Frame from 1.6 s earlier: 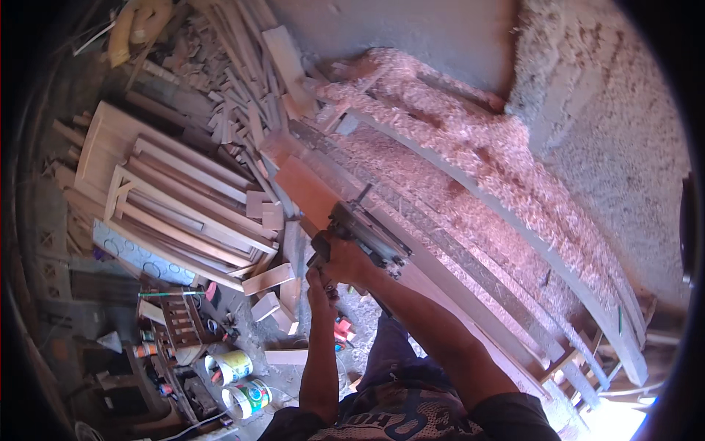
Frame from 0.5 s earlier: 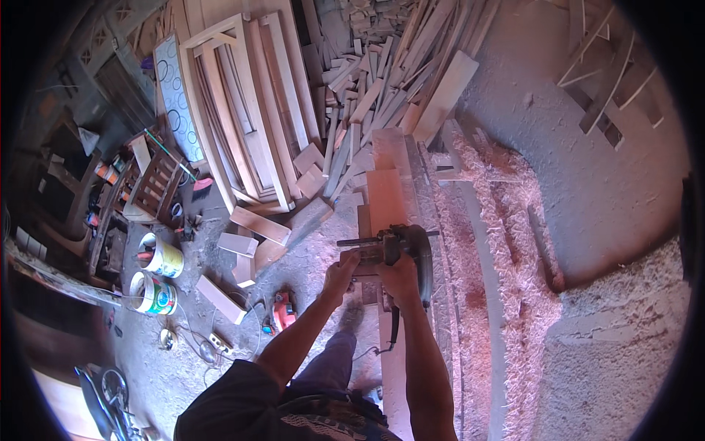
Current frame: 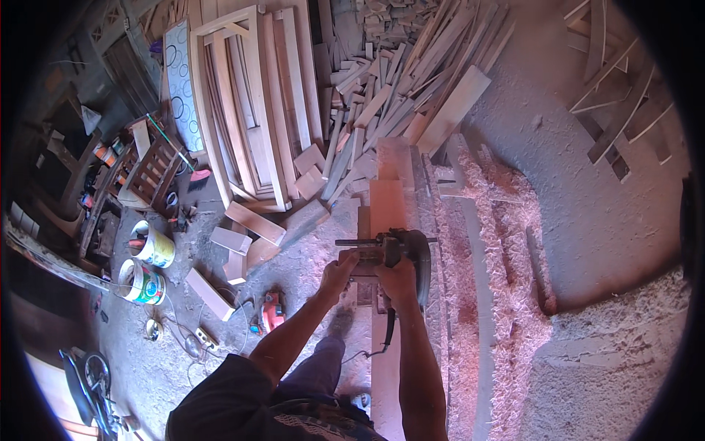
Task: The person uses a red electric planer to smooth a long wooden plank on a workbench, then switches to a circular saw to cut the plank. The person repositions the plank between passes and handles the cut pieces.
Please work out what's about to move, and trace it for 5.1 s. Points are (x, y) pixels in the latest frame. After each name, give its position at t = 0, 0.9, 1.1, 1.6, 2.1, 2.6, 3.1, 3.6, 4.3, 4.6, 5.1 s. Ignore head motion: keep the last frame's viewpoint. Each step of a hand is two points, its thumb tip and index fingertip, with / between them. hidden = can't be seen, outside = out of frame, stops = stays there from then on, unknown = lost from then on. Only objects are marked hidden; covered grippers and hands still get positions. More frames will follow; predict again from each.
circular saw with guide fence: (391, 259) (390, 238) (390, 232) (390, 218) (390, 208) (390, 197) (388, 186) (388, 176) (389, 167) (392, 167) (448, 296)
left hand: (356, 253)/(352, 271) (356, 231)/(353, 249) (356, 225)/(353, 244) (358, 213)/(354, 232) (358, 205)/(354, 224) (358, 195)/(353, 212) (358, 184)/(354, 203) (359, 175)/(355, 194) (359, 164)/(358, 183) (361, 172)/(357, 173) (395, 314)/(412, 265)
right hand: (380, 267)/(384, 258) (380, 242)/(382, 236) (380, 236)/(382, 230) (381, 222)/(384, 219) (380, 212)/(383, 208) (380, 200)/(381, 193) (379, 187)/(383, 185) (379, 176)/(382, 173) (380, 168)/(384, 165) (386, 184)/(392, 175) (433, 323)/(443, 311)

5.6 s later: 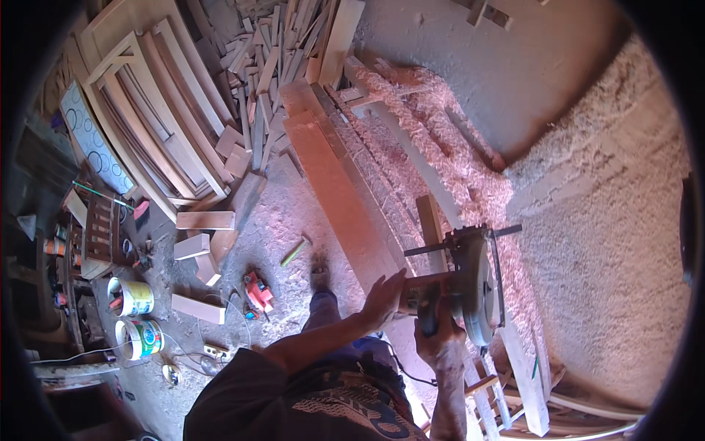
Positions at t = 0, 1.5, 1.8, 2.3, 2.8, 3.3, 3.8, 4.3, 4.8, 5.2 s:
circular saw with guide fence: (454, 290) (412, 313) (409, 317) (409, 311) (410, 313) (405, 317) (407, 314) (398, 301) (399, 300) (409, 311)
left hand: (404, 308)/(404, 273) (380, 286)/(384, 258) (378, 281)/(381, 257) (384, 285)/(383, 258) (376, 282)/(378, 259) (368, 286)/(370, 260) (369, 281)/(373, 257) (370, 276)/(372, 254) stops
right hand: (422, 323)/(441, 297) (373, 377)/(381, 367) (426, 372)/(447, 355) (428, 384)/(417, 371) (402, 375)/(394, 373) (396, 380)/(397, 380) (395, 378)/(398, 376) (385, 361)/(389, 346) (425, 369)/(450, 346) (389, 364)/(463, 343)

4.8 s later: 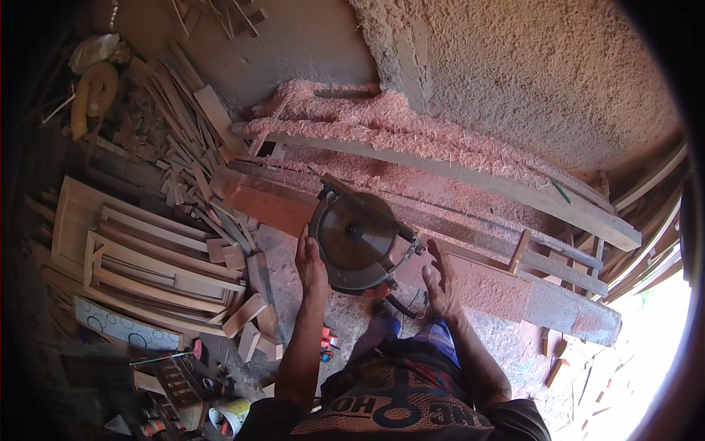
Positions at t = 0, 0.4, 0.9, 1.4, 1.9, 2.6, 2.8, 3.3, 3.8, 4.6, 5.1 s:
circular saw with guide fence: (356, 237) (359, 236) (360, 236) (358, 236) (352, 236) (353, 236) (360, 237) (417, 228) (533, 323) (596, 325) (546, 321)
left hand: (308, 236)/(308, 224) (312, 238)/(309, 226) (315, 242)/(314, 232) (313, 243)/(311, 234) (308, 241)/(307, 232) (311, 242)/(312, 234) (317, 237)/(326, 230) (399, 194)/(402, 195) (332, 222)/(313, 211) (532, 355)/(539, 348) (458, 319)/(469, 284)
right hand: (418, 271)/(435, 238) (375, 287)/(427, 223) (381, 285)/(407, 253) (399, 272)/(407, 251) (395, 283)/(406, 271) (376, 319)/(375, 300) (365, 297)/(351, 278) (393, 286)/(381, 250) (521, 370)/(531, 346) (593, 371)/(599, 344) (567, 351)/(559, 312)

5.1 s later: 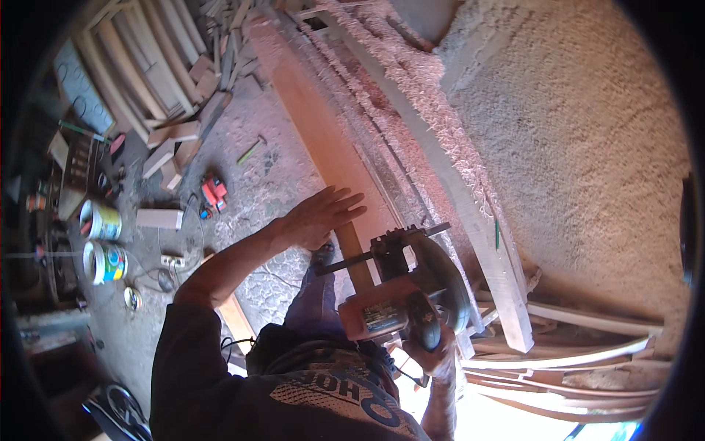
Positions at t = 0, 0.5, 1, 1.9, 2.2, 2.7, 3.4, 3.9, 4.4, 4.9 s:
circular saw with guide fence: (407, 295) (417, 305) (408, 306) (410, 302) (404, 293) (398, 277) (380, 238) (366, 220) (370, 201) (358, 189)
left hand: (330, 234)/(363, 209) (341, 268)/(369, 227) (339, 263)/(362, 224) (338, 262)/(361, 225) (332, 246)/(356, 217) (325, 223)/(342, 194) (323, 265)/(319, 255) (304, 238)/(302, 230) (302, 249)/(317, 251) (366, 316)/(368, 312)
right hand: (406, 345)/(424, 299) (423, 342)/(428, 302) (414, 336)/(419, 321) (412, 335)/(419, 325) (405, 324)/(413, 314) (397, 308)/(400, 295) (370, 276)/(375, 241) (347, 257)/(359, 209) (337, 229)/(349, 185) (335, 210)/(342, 171)

